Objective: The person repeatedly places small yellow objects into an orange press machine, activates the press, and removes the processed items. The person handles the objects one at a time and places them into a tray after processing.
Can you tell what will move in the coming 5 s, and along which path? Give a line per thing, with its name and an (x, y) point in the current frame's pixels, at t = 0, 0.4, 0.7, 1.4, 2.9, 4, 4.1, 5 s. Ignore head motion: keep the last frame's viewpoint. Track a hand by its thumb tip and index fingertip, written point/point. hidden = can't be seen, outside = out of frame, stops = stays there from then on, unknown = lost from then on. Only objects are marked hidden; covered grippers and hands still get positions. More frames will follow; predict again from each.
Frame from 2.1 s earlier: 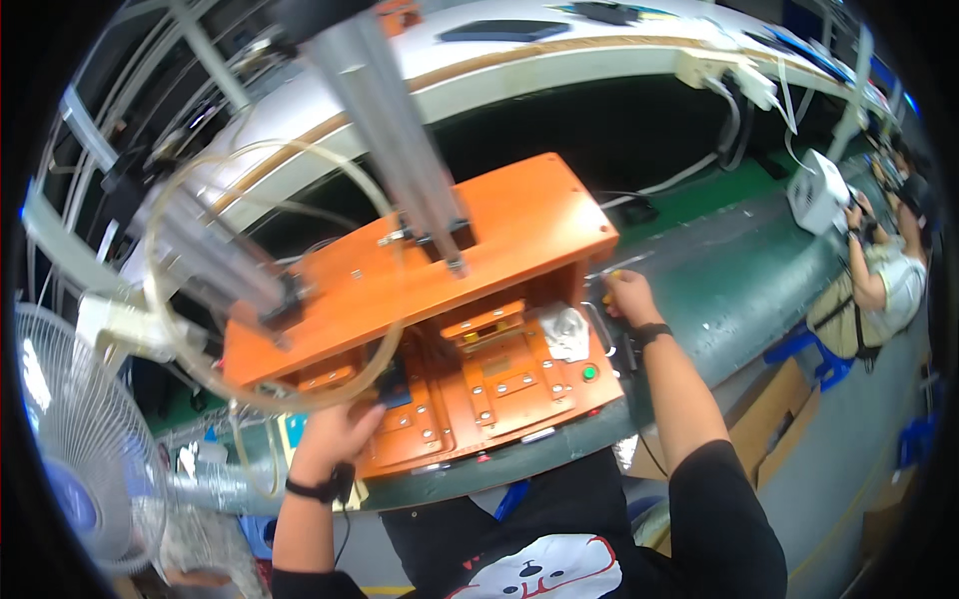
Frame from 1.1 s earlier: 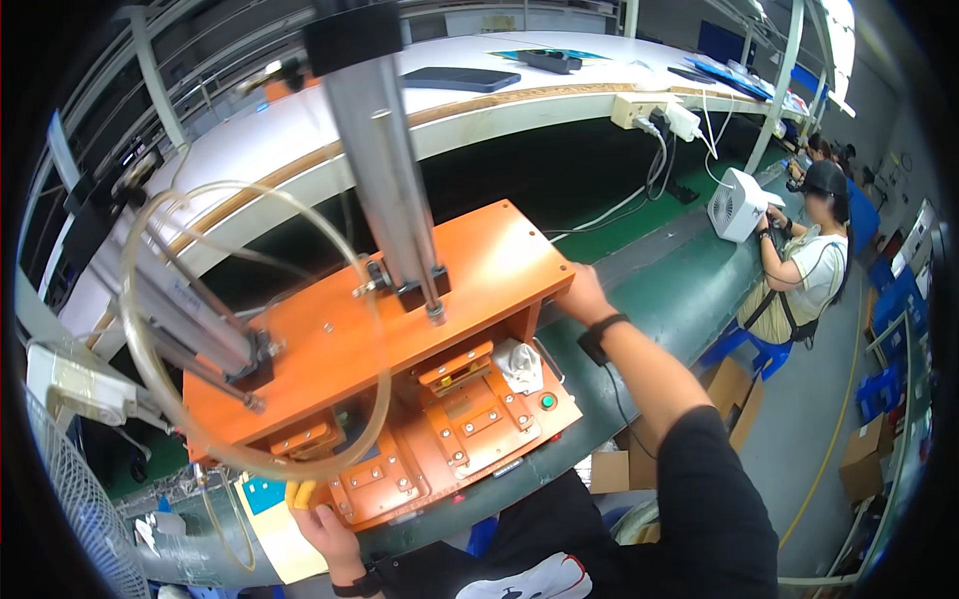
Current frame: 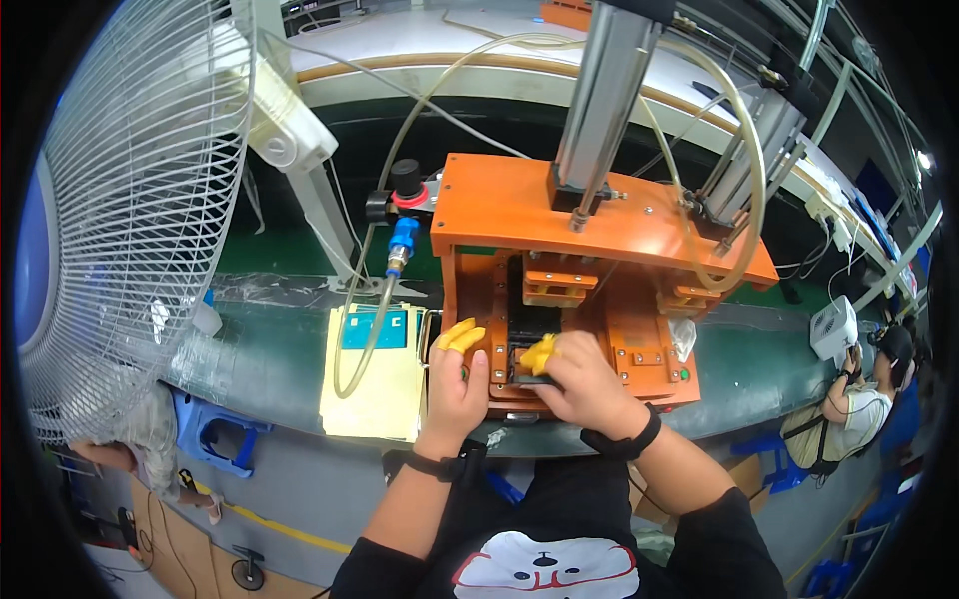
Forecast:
black plastic phone frame: (530, 332) (531, 327) (537, 328) (545, 342) (545, 342) (545, 342) (545, 342) (709, 415)
blue adhesive film: (375, 329) (375, 329) (375, 329) (375, 329) (456, 444) (565, 455) (566, 452) (511, 347)
pale yellow backing sheet: (373, 374) (373, 374) (373, 374) (372, 369) (463, 445) hidden hidden hidden
left hand: (481, 356)/(478, 335) (488, 357)/(482, 336) (484, 357)/(483, 337) (427, 409)/(412, 380) (468, 484)/(461, 463) (528, 467)/(533, 457) (533, 466)/(538, 454) (497, 305)/(500, 286)
right hand: (536, 387)/(537, 368) (532, 390)/(536, 350) (537, 396)/(537, 357) (574, 481)/(578, 463) (474, 478)/(475, 477) (660, 525)/(664, 521) (652, 473)/(654, 465) (768, 435)/(759, 419)

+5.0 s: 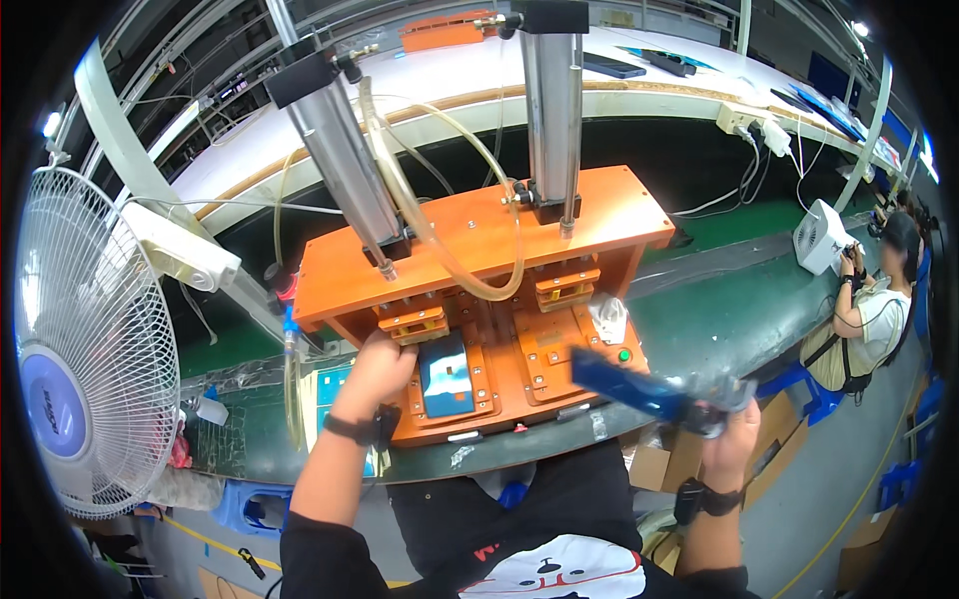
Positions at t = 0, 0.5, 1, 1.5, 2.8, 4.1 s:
black plastic phone frame: (659, 392) (686, 306) hidden hidden hidden hidden
blue adhesive film: (629, 386) (673, 296) hidden hidden hidden hidden
blue adhesive film: (445, 374) (435, 349) (434, 362) (439, 356) hidden hidden
left hand: (417, 342)/(418, 324) (412, 330)/(408, 310) (407, 329)/(406, 313) (412, 361)/(412, 348) (457, 419)/(413, 378) (421, 445)/(401, 411)
right hand: (740, 397)/(726, 381) (727, 342)/(717, 338) (604, 249)/(602, 254) (659, 258)/(656, 254) (481, 398)/(462, 391) (441, 510)/(443, 493)

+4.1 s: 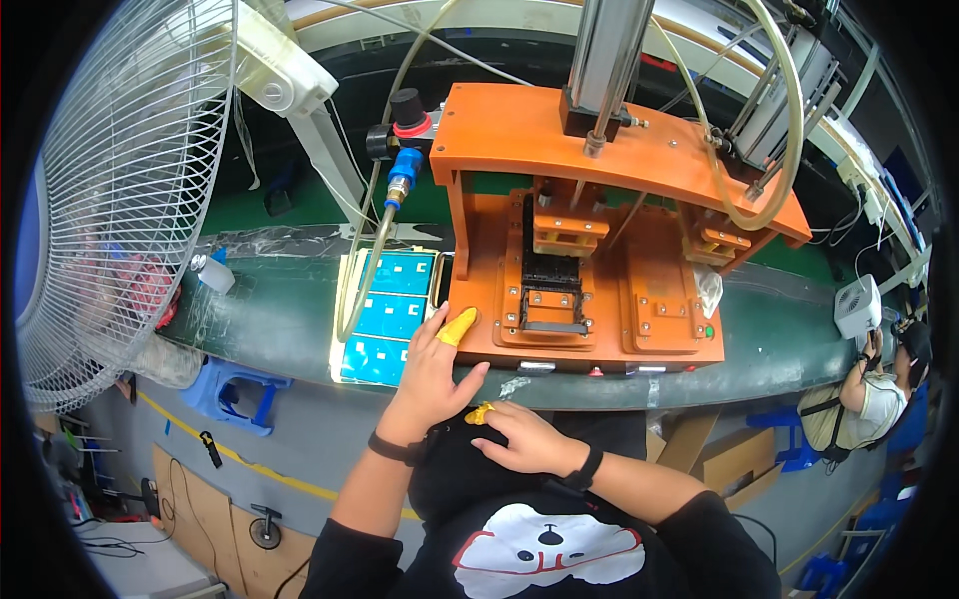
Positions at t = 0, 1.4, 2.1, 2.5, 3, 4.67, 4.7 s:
black plastic phone frame: (551, 285) (551, 285) (664, 355) (753, 361) (727, 268) hidden hidden
blue adhesive film: hidden hidden hidden (743, 349) (723, 260) hidden hidden
blue adhesive film: (375, 361) (282, 377) (531, 325) (516, 252) (537, 250) (551, 267) (551, 267)
left hand: (480, 366)/(470, 321) (261, 374)/(254, 355) (510, 273)/(506, 250) (498, 208)/(495, 180) (513, 225)/(517, 193) (507, 337)/(498, 300) (506, 337)/(496, 300)
right hand: (477, 445)/(482, 426) (475, 424)/(466, 395) (744, 376)/(745, 358) (776, 421)/(773, 409) (741, 290)/(730, 288) (709, 362)/(713, 362) (710, 362)/(713, 362)

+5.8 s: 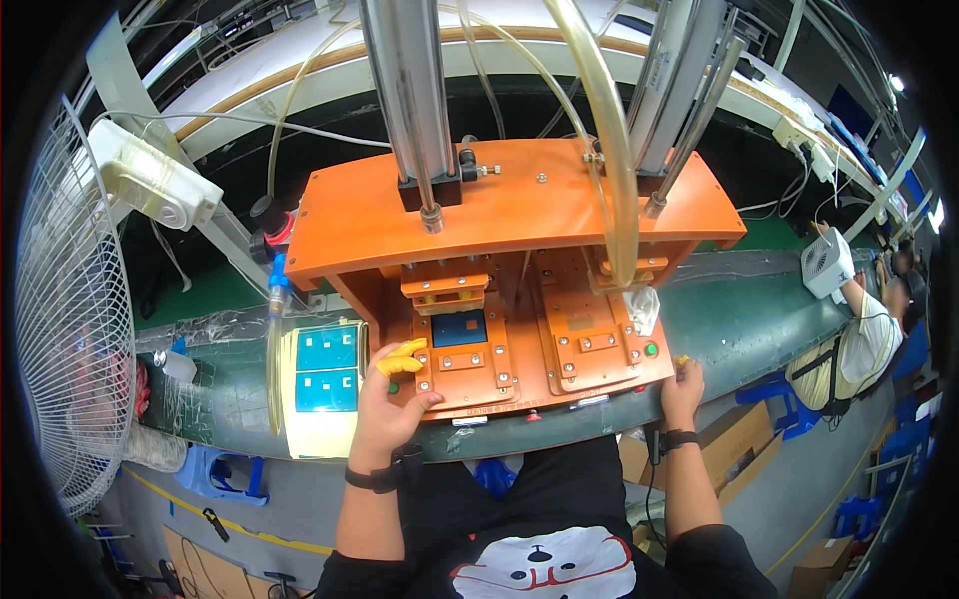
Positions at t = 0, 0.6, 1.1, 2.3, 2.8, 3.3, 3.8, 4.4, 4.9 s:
left hand: (440, 396)/(416, 366) (440, 396)/(417, 364) (426, 388)/(413, 350) (410, 382)/(400, 350) (410, 384)/(402, 348) (399, 383)/(387, 348) (395, 387)/(377, 348) (351, 474)/(388, 460) (360, 486)/(403, 473)
right hand: (672, 365)/(676, 367) (673, 364)/(676, 367) (674, 364)/(677, 365) (687, 376)/(694, 359) (715, 385)/(718, 371) (720, 391)/(721, 375) (711, 370)/(711, 358) (631, 256)/(633, 239) (719, 277)/(714, 264)

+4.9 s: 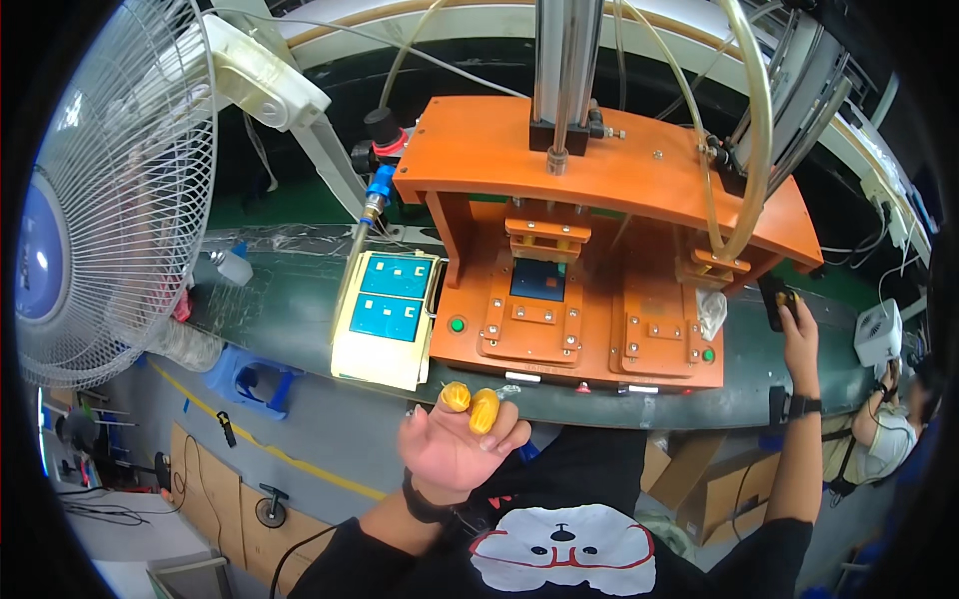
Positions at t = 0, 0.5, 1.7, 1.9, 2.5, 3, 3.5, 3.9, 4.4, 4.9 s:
black plastic phone frame: (776, 301) (727, 443) (537, 283) (537, 302) (537, 302) (537, 302) (537, 302) (537, 302) (573, 310) (776, 386)
blue adhesive film: (538, 280) (538, 280) hidden hidden hidden hidden hidden hidden hidden (769, 374)
blue adhesive film: (385, 316) (385, 316) (385, 316) (385, 316) (391, 317) (368, 301) (277, 341) (393, 444) (486, 348) (510, 277)
left hand: (406, 410)/(457, 405) (391, 434)/(445, 408) (439, 415)/(440, 385) (471, 368)/(466, 332) (424, 350)/(408, 321) (348, 277)/(339, 270) (250, 346)/(256, 336) (346, 415)/(347, 399) (459, 313)/(466, 288) (501, 229)/(505, 211)
right hand: (783, 309)/(782, 295) (762, 498)/(757, 472) (524, 373)/(535, 315) (505, 420)/(499, 369) (434, 428)/(429, 406) (436, 428)/(428, 407) (560, 408)/(527, 405) (531, 402)/(537, 369) (589, 362)/(602, 347) (791, 452)/(788, 431)

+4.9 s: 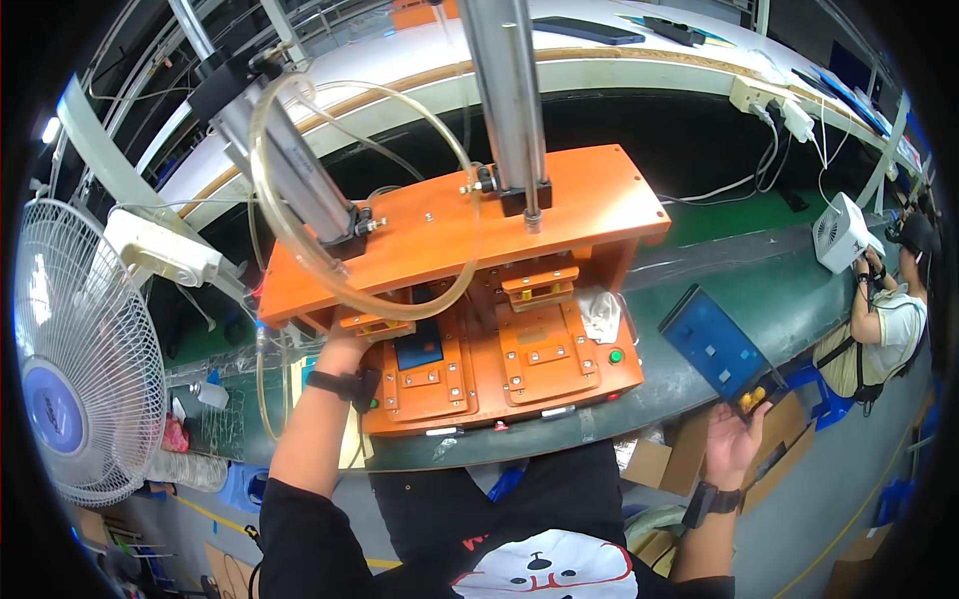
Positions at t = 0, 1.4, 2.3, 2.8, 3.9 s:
black plastic phone frame: hidden hidden (716, 396) (481, 381) (455, 347)
left hand: (398, 306)/(397, 289) (408, 408)/(380, 362) (404, 404)/(394, 393) (397, 397)/(386, 391) (388, 392)/(381, 379)
right hand: (768, 407)/(756, 389) (610, 248)/(605, 228) (771, 429)/(774, 366) (499, 477)/(492, 476) (439, 412)/(431, 372)

